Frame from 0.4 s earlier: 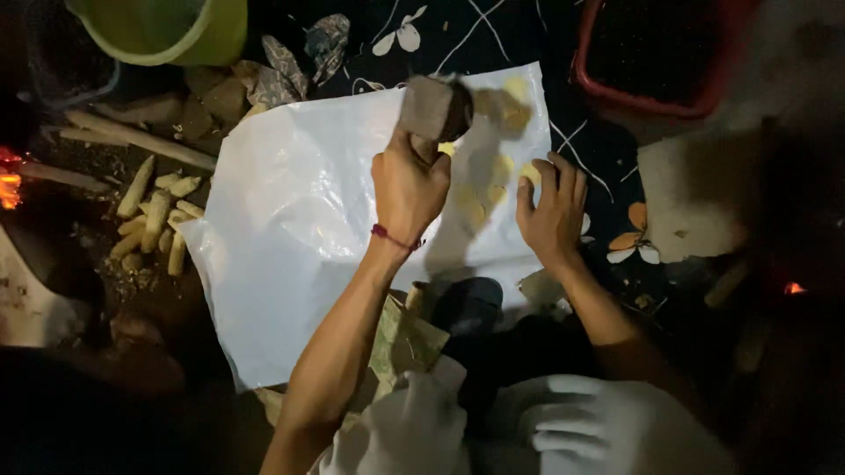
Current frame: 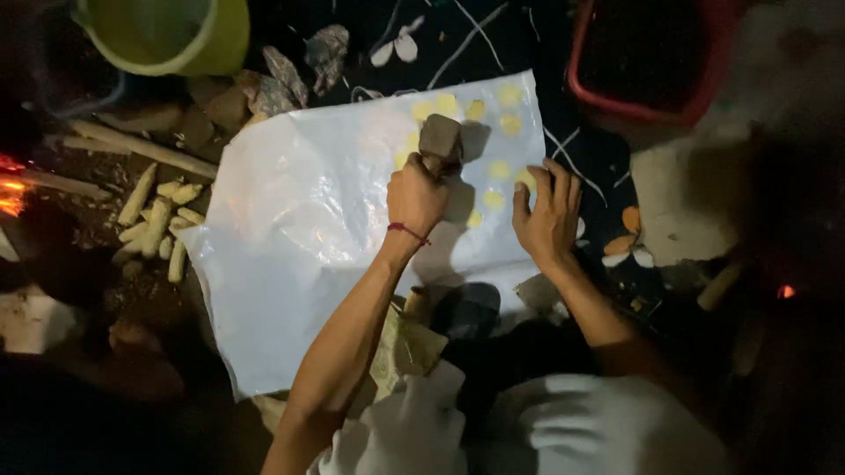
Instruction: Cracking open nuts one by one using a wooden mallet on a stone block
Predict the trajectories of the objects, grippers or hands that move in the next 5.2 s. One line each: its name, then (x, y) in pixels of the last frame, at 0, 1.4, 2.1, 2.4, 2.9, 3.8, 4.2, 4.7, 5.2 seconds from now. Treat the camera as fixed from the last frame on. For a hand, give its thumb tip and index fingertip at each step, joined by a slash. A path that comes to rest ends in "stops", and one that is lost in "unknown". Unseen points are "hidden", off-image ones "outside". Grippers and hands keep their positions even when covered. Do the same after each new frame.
block-headed mallet: (440, 141) (424, 120) (411, 128) (439, 148) (434, 146) (382, 191) (366, 233) (362, 258) (366, 245)
left hand: (435, 175)/(427, 177) (429, 166)/(419, 159) (421, 173)/(409, 170) (437, 185)/(425, 179) (438, 186)/(423, 175) (407, 225)/(402, 236) (384, 263)/(379, 271) (370, 296)/(366, 291) (384, 285)/(378, 296)
right hand: (521, 182)/(529, 167) (527, 181)/(535, 168) (528, 180)/(541, 167) (528, 182)/(540, 170) (528, 178)/(539, 167) (530, 162)/(540, 144) (521, 130)/(520, 129) (582, 205)/(579, 200) (590, 313)/(589, 312)

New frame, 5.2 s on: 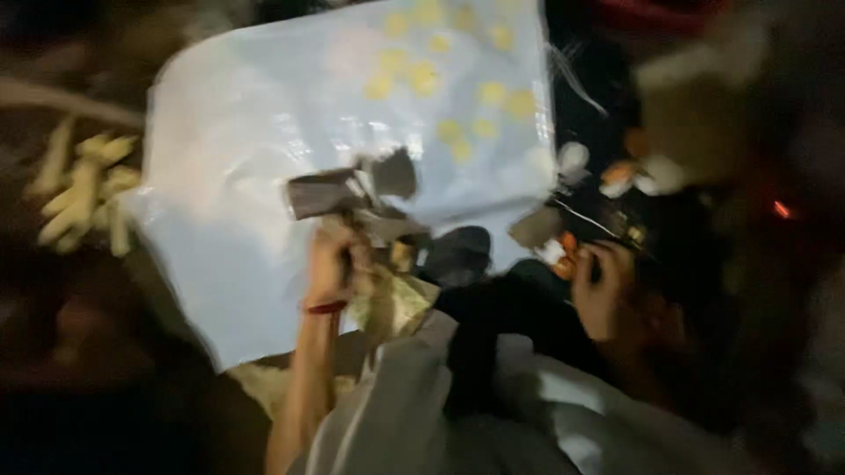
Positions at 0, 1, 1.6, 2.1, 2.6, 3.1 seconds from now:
block-headed mallet: (335, 197) (462, 249) (364, 204) (342, 194) (370, 200) (371, 203)
left hand: (362, 240)/(356, 253) (439, 288)/(455, 288) (405, 265)/(387, 272) (367, 231)/(361, 244) (385, 227)/(379, 235) (387, 229)/(376, 231)
right hand: (586, 250)/(585, 250) (466, 278)/(481, 258) (590, 281)/(591, 285) (629, 237)/(642, 232) (449, 147)/(449, 144) (390, 111)/(388, 98)

